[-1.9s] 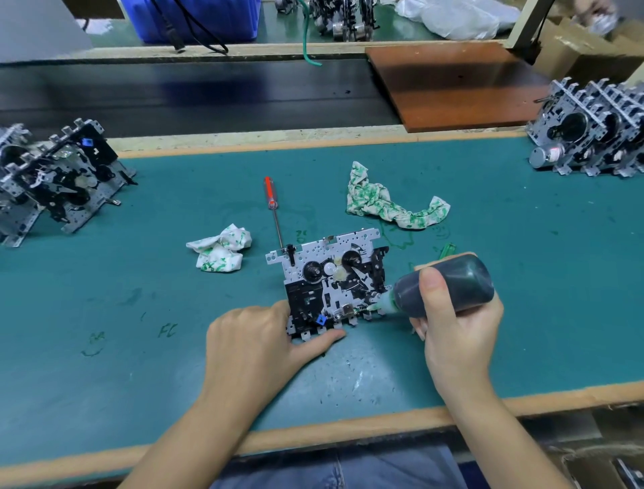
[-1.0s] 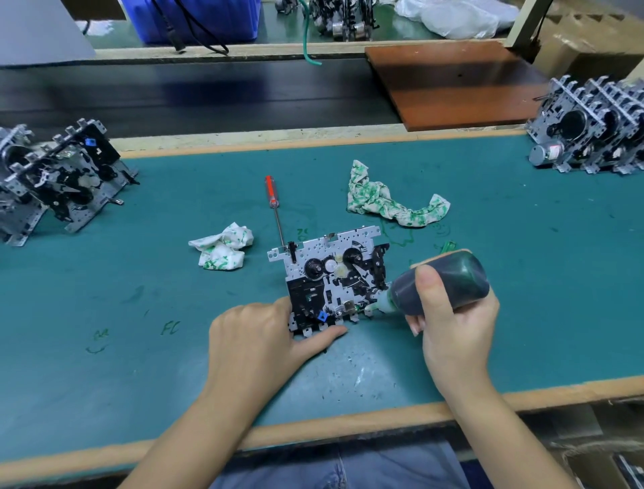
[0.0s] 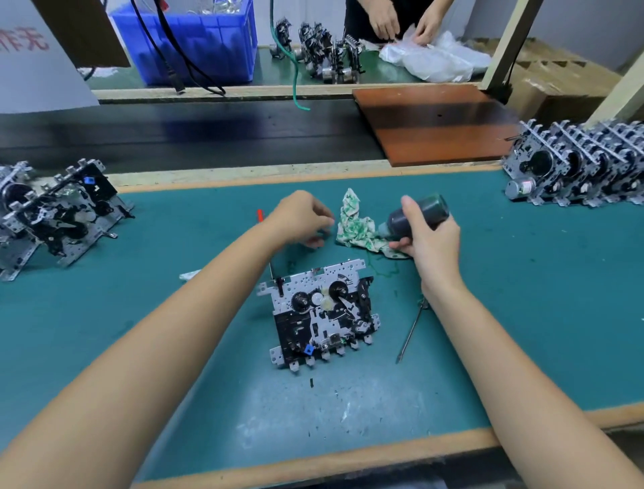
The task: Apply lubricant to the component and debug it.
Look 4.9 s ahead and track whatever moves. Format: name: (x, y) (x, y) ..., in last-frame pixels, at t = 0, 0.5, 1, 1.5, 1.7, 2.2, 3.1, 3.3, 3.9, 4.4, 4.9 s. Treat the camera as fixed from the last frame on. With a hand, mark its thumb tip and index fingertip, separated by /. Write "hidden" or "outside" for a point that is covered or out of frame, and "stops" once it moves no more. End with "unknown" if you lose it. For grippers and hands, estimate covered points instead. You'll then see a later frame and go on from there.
metal cassette mechanism: (322, 315) (322, 315) (322, 315) (323, 313) (318, 310) (315, 303) (316, 312) (321, 315) (323, 322) (322, 321) (324, 330)
dark lubricant bottle with green nozzle: (415, 218) (415, 218) (428, 213) (377, 227) (360, 235) (351, 240) stops
left hand: (329, 224)/(330, 224) (361, 241)/(356, 238) (343, 214)/(338, 232) (308, 263)/(316, 273) (304, 259)/(310, 264) (295, 257)/(303, 263) (321, 375)/(257, 368) (319, 364)/(269, 370) (320, 371)/(254, 379) (318, 365)/(253, 373) (321, 395)/(262, 388)
right hand: (403, 197)/(408, 208) (407, 197)/(411, 208) (433, 192)/(429, 204) (363, 234)/(386, 216) (350, 247)/(369, 226) (371, 254)/(379, 258) (337, 351)/(373, 307) (347, 346)/(379, 325) (345, 368)/(386, 347) (343, 378)/(391, 362) (344, 366)/(396, 358)

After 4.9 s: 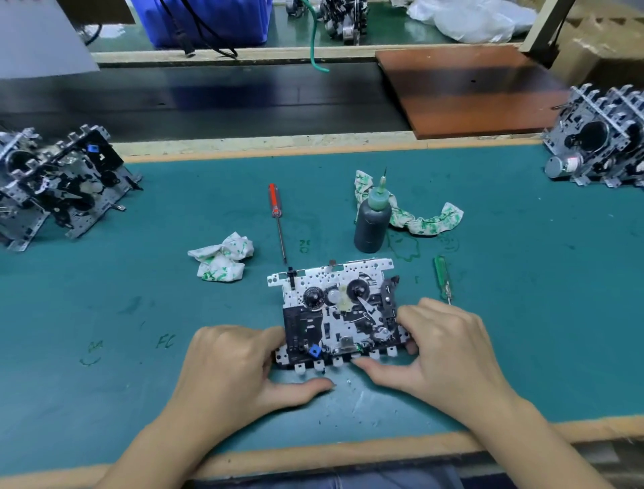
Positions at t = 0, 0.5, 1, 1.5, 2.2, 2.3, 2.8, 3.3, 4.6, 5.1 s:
metal cassette mechanism: (337, 315) (336, 314) (334, 316) (328, 326) (316, 322) (313, 329) (328, 334) stops
left hand: (333, 385)/(271, 375) (312, 361)/(252, 373) (334, 370)/(259, 368) (320, 370)/(242, 372) (248, 290)/(249, 361) (241, 298)/(244, 364) (342, 322)/(345, 311) (348, 322)/(351, 316) (348, 321)/(354, 294) (348, 323)/(353, 320)
right hand: (359, 356)/(415, 350) (363, 371)/(414, 355) (361, 360)/(410, 357) (357, 351)/(420, 365) (372, 292)/(397, 364) (365, 309)/(399, 356) (343, 361)/(340, 308) (342, 348)/(337, 314) (336, 363)/(332, 310) (328, 364)/(334, 321)

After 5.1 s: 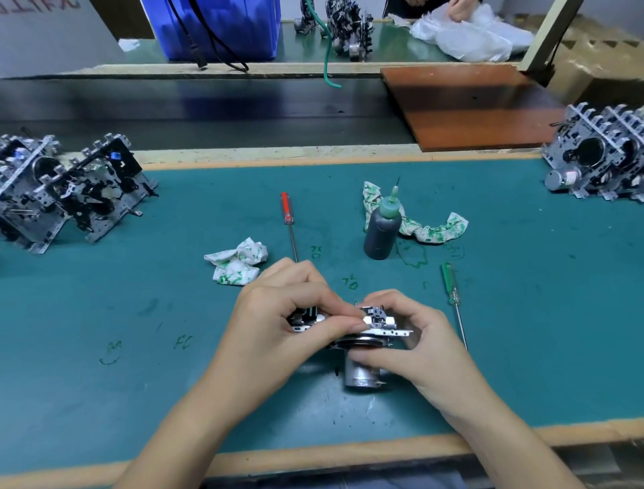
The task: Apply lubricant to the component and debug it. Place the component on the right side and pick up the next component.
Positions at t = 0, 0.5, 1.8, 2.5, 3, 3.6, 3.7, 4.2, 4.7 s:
metal cassette mechanism: (349, 331) (350, 331) (516, 272) (537, 153) (557, 144) (548, 154) stops
metal cassette mechanism: (101, 188) (101, 188) (101, 188) (101, 188) (101, 188) (101, 188) (101, 188) (103, 190) (161, 207)
left hand: (368, 322)/(372, 319) (367, 320)/(371, 308) (534, 246)/(535, 203) (538, 179)/(527, 178) (524, 174)/(531, 175) (462, 245)/(484, 254) (374, 275)/(392, 283) (82, 191)/(42, 162) (125, 208)/(109, 174)
right hand: (344, 363)/(351, 322) (374, 361)/(367, 326) (560, 236)/(600, 287) (565, 124)/(579, 147) (576, 119)/(591, 145) (454, 193)/(477, 223) (359, 235)/(386, 250) (107, 153)/(69, 111) (143, 160)/(126, 155)

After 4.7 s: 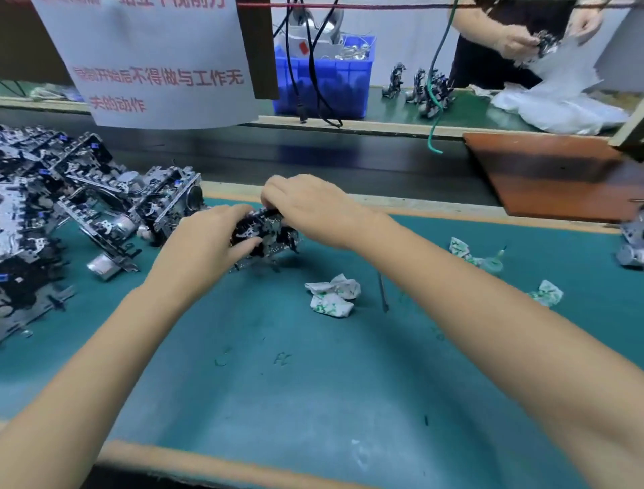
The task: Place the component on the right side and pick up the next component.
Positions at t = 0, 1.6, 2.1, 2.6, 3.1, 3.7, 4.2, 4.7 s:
metal cassette mechanism: (264, 235) (456, 364) (459, 367) (457, 368) (455, 369) (450, 368) (452, 368) (446, 370)
left hand: (258, 235)/(251, 207) (438, 411)/(443, 305) (434, 417)/(445, 300) (441, 439)/(444, 299) (441, 431)/(441, 297) (421, 415)/(429, 299) (424, 435)/(424, 301) (438, 294)/(436, 318)
right hand: (280, 200)/(266, 193) (510, 342)/(495, 347) (513, 339)/(497, 346) (513, 339)/(496, 347) (515, 339)/(496, 346) (514, 340)/(499, 347) (510, 341)/(500, 342) (449, 449)/(446, 306)

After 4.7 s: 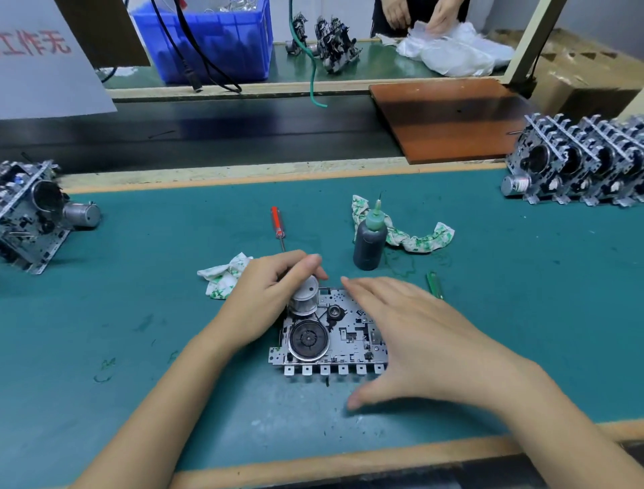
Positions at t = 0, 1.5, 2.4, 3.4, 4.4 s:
dark lubricant bottle with green nozzle: (370, 240) (371, 232) (419, 230) (408, 234) (367, 244)
metal cassette mechanism: (330, 332) (314, 296) (313, 297) (313, 297) (320, 300)
green-handled screwdriver: (435, 286) hidden hidden hidden (448, 324)
left hand: (316, 256)/(328, 280) (287, 248)/(348, 267) (279, 252)/(344, 271) (282, 252)/(345, 271) (284, 254)/(354, 277)
right hand: (340, 406)/(336, 266) (355, 232)/(361, 233) (418, 206)/(413, 234) (401, 213)/(390, 235) (463, 296)/(420, 299)

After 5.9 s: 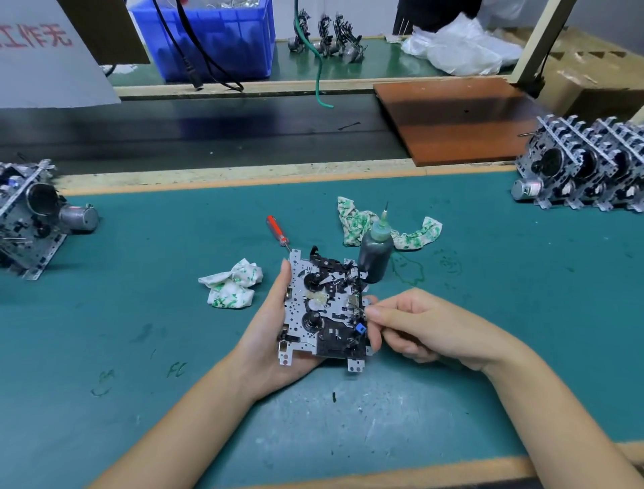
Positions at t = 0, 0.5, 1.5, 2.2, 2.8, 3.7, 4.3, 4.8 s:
green-handled screwdriver: (423, 347) (430, 354) (419, 355) (436, 356) (438, 363) (439, 363) (445, 362) (437, 341)
right hand: (361, 309)/(372, 351) (363, 310)/(379, 351) (356, 313)/(387, 354) (353, 312)/(408, 340) (353, 310)/(409, 351) (358, 311)/(408, 355) (356, 316)/(410, 346) (383, 285)/(402, 329)

